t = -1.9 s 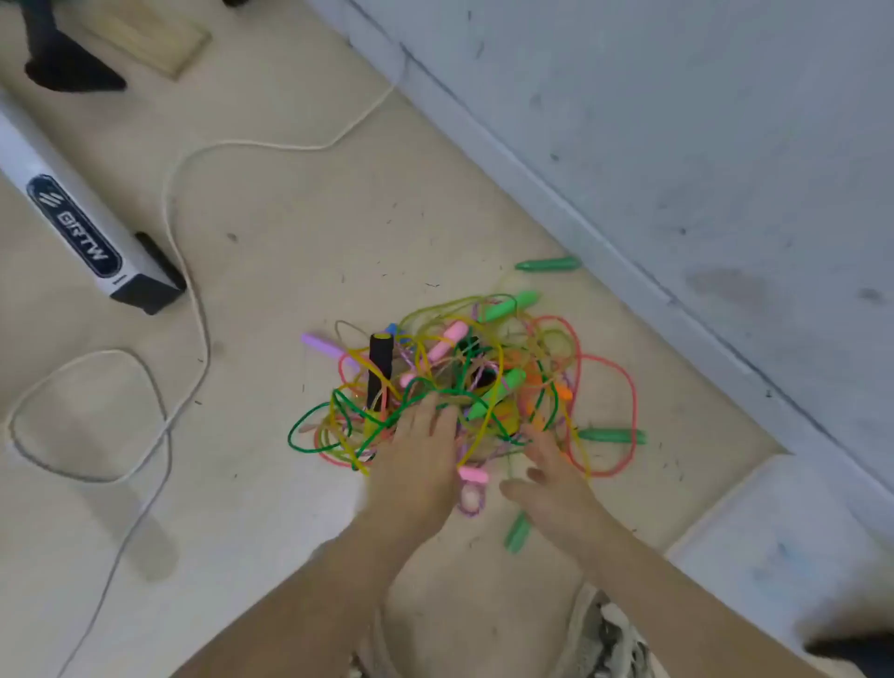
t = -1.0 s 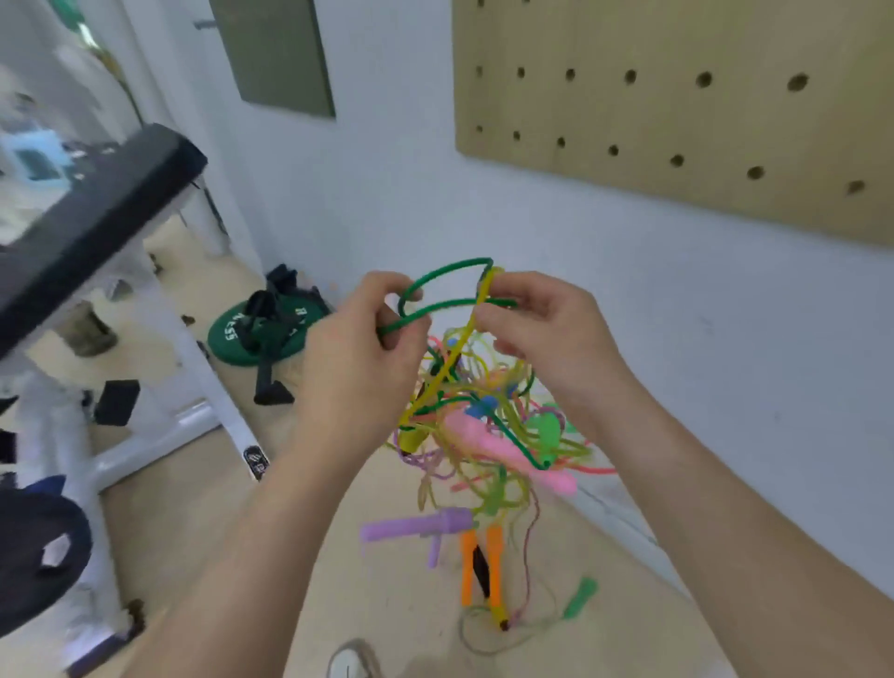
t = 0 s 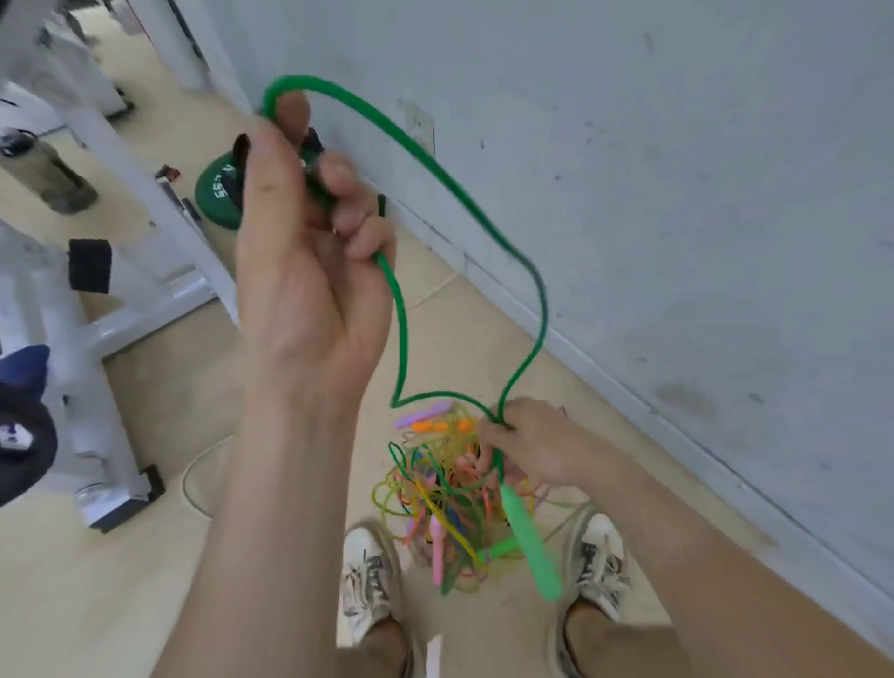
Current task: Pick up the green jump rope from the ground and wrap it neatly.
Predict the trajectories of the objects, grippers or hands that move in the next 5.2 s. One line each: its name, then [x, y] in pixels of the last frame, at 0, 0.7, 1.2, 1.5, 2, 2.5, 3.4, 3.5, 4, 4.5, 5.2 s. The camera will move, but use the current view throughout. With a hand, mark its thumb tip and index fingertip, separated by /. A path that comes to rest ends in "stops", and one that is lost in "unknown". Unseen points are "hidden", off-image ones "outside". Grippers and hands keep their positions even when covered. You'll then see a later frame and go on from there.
green jump rope: [489, 398] [823, 339] hidden hidden outside hidden [584, 578] [582, 601] [547, 583] [517, 534] [560, 527]
tangled bundle of colorful jump ropes: [450, 496] [528, 655] outside outside outside [589, 595] [586, 628] [596, 625] [582, 622] [503, 630] [565, 573]
left hand: [281, 135]/[328, 118] [512, 440]/[536, 459] unknown
right hand: [474, 426]/[489, 465] outside [699, 498]/[680, 583] unknown

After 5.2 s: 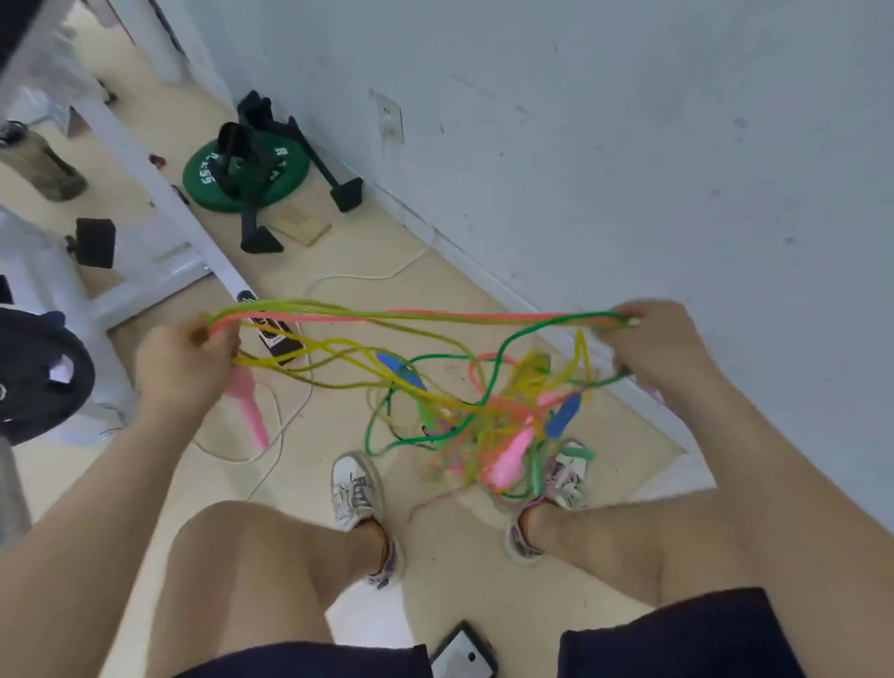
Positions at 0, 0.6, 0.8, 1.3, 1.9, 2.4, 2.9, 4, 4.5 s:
green jump rope: [482, 384] [524, 344] [536, 390] [536, 390] [558, 351] [518, 408] [512, 411] [447, 284] [584, 410]
tangled bundle of colorful jump ropes: [482, 405] [477, 450] [477, 462] [511, 491] [546, 511] [544, 549] [502, 461] [532, 486] [564, 559]
left hand: [232, 319]/[238, 340] [338, 405]/[350, 385] [326, 403]/[353, 401] [461, 434]/[459, 451] [521, 73]/[559, 127] outside [424, 357]/[438, 331] [293, 89]/[322, 64] [543, 472]/[551, 416]
right hand: [594, 322]/[600, 329] [593, 225]/[607, 262] [620, 198]/[585, 228] [738, 157]/[680, 166] [524, 342]/[528, 368] [476, 397]/[491, 397] [524, 381]/[509, 349] [599, 478]/[621, 463] [627, 302]/[628, 364]

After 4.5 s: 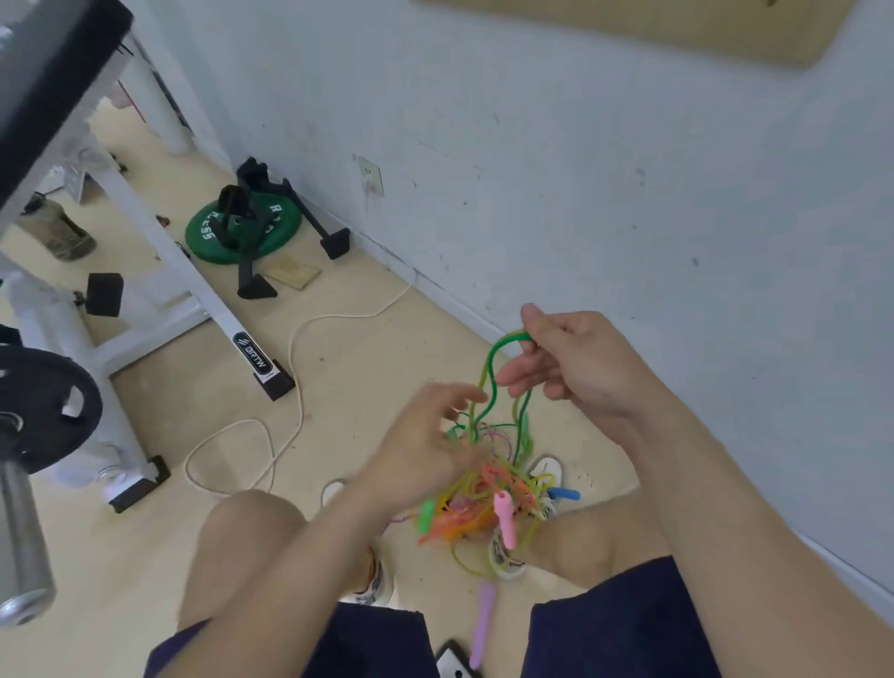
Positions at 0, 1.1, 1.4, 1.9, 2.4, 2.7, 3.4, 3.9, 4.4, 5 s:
green jump rope: [496, 384] [542, 294] [534, 277] [559, 306] [539, 237] [623, 227] [534, 313] [533, 327] [569, 341] [524, 305]
tangled bundle of colorful jump ropes: [486, 500] [475, 509] [457, 540] [457, 540] [457, 540] [459, 527] [480, 450] [495, 449] [427, 416] [487, 448]
left hand: [482, 448]/[487, 403] outside [503, 376]/[482, 325] [393, 280]/[415, 302] [419, 296]/[412, 228] [471, 422]/[481, 447] [427, 342]/[432, 323] [476, 361]/[473, 381] [387, 359]/[373, 355] [493, 395]/[514, 363]
right hand: [524, 304]/[527, 349] [488, 353]/[480, 422] [559, 196]/[494, 232] [554, 327]/[528, 326] [551, 131]/[502, 204] [604, 88]/[560, 153] [511, 305]/[493, 346] [504, 291]/[487, 329] [552, 300]/[527, 323] [549, 249]/[532, 274]

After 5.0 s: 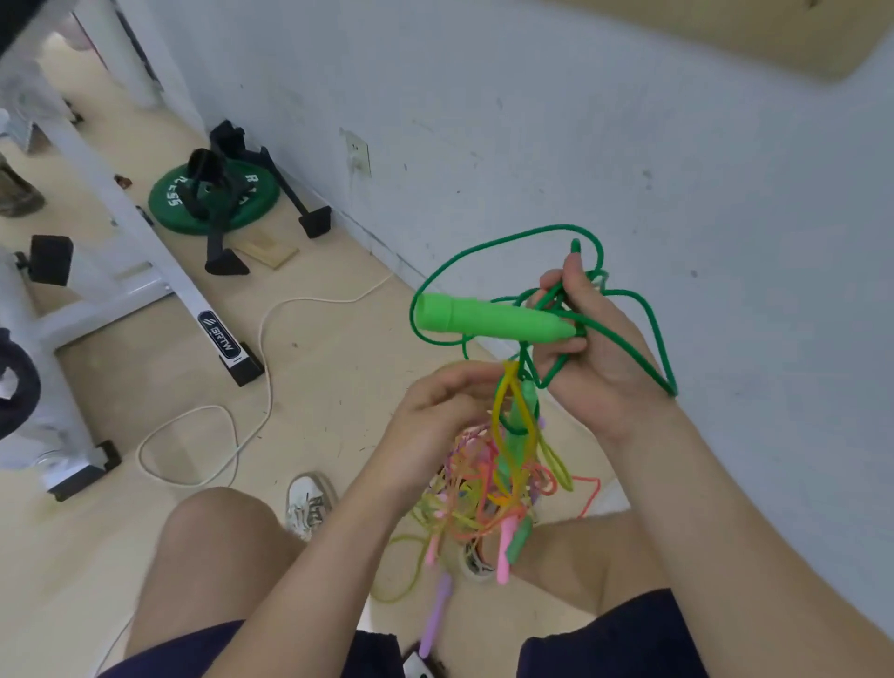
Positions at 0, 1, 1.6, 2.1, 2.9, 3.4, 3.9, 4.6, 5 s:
green jump rope: [538, 322] [629, 332] [618, 360] [627, 419] [633, 438] [698, 449] [686, 438] [693, 446] [652, 448]
tangled bundle of colorful jump ropes: [486, 482] [416, 532] [419, 586] stops
left hand: [489, 413]/[514, 378] [411, 449]/[412, 455] [563, 435]/[562, 406] [551, 315]/[541, 337] [707, 506]/[615, 417] [644, 428]/[643, 361] [631, 392]/[580, 361] [637, 497]/[668, 378] [590, 437]/[640, 389]
right hand: [564, 257]/[545, 285] [630, 285]/[626, 303] [638, 296]/[637, 320] [576, 356]/[574, 429] [604, 356]/[565, 378] [663, 375]/[643, 410] [665, 405]/[596, 383] [628, 408]/[605, 397] [627, 383]/[558, 401]

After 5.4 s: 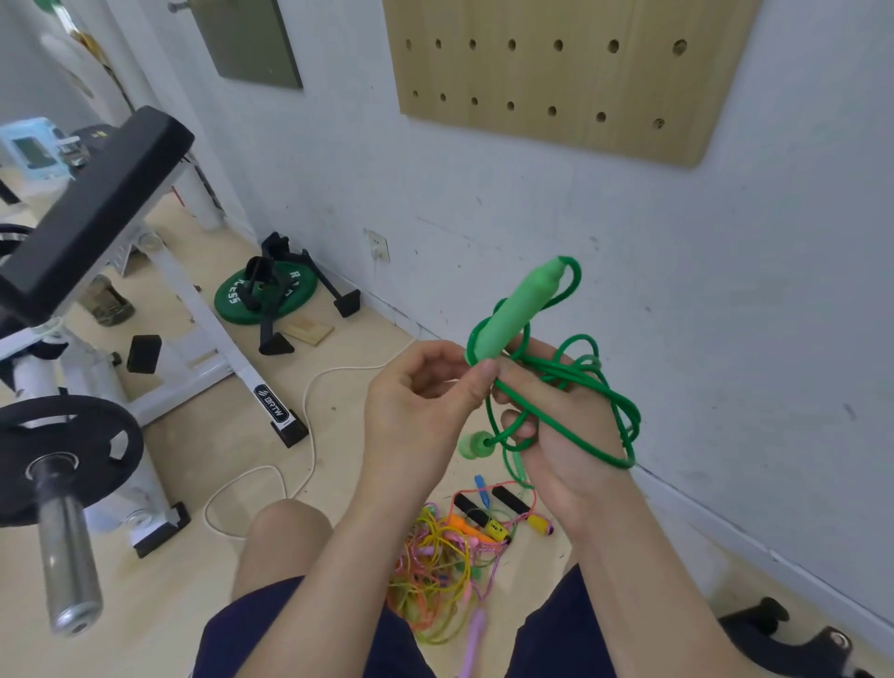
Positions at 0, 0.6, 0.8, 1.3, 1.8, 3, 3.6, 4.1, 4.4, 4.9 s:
green jump rope: [538, 377] [511, 386] [542, 381] [544, 403] [568, 377] [497, 395] [468, 376] [494, 391] [490, 423] [499, 433]
left hand: [497, 364]/[479, 358] [458, 370]/[456, 378] [404, 352]/[410, 366] [518, 444]/[525, 409] [312, 388]/[320, 418] [520, 401]/[511, 378] [450, 325]/[453, 330] [487, 368]/[503, 372] [482, 337]/[511, 366] [504, 349]/[510, 380]
right hand: [492, 367]/[493, 344] [529, 347]/[511, 373] [552, 338]/[541, 377] [517, 316]/[525, 350] [584, 309]/[600, 329] [487, 347]/[473, 364] [461, 438]/[469, 447] [488, 376]/[467, 379] [468, 416]/[456, 438] [464, 456]/[476, 468]

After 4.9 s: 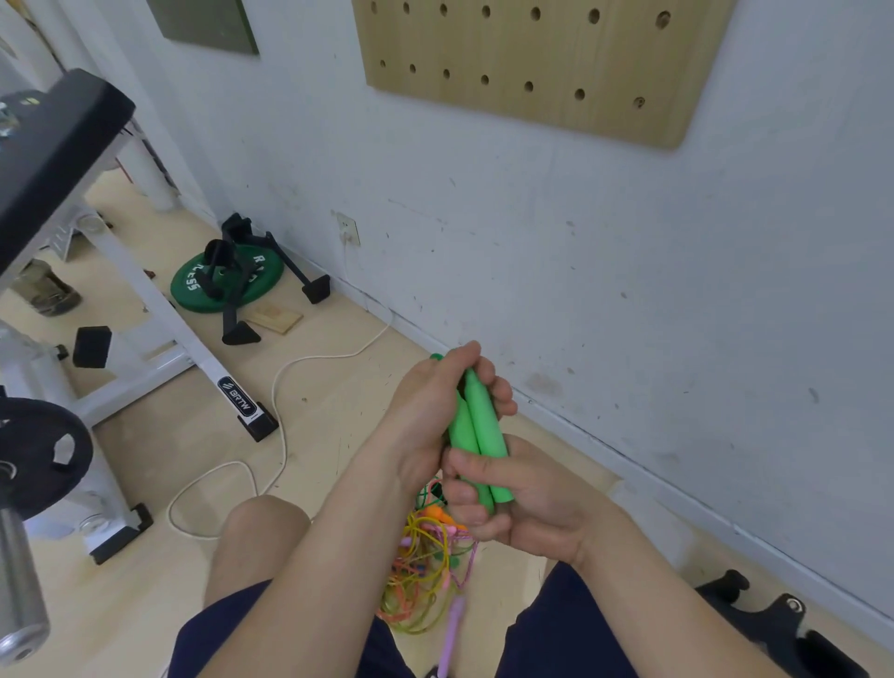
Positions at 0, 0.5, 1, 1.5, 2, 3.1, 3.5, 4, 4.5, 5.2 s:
green jump rope: [478, 436] [493, 430] [530, 393] [516, 426] [500, 462] [538, 414] [540, 431] [542, 394] [497, 403] [551, 360]
left hand: [482, 345]/[489, 379] [488, 350]/[499, 398] [504, 349]/[512, 386] [481, 415]/[487, 427] [533, 435]/[500, 426] [475, 409]/[500, 412] [544, 424]/[529, 410] [561, 344]/[543, 357] [477, 398]/[472, 408] [508, 409]/[483, 420]
right hand: [441, 463]/[454, 475] [454, 444]/[483, 472] [493, 393]/[509, 420] [486, 428]/[523, 431] [496, 484]/[531, 452] [527, 431]/[573, 431] [543, 454]/[579, 430] [509, 444]/[537, 344] [487, 448]/[473, 361] [566, 318]/[554, 363]

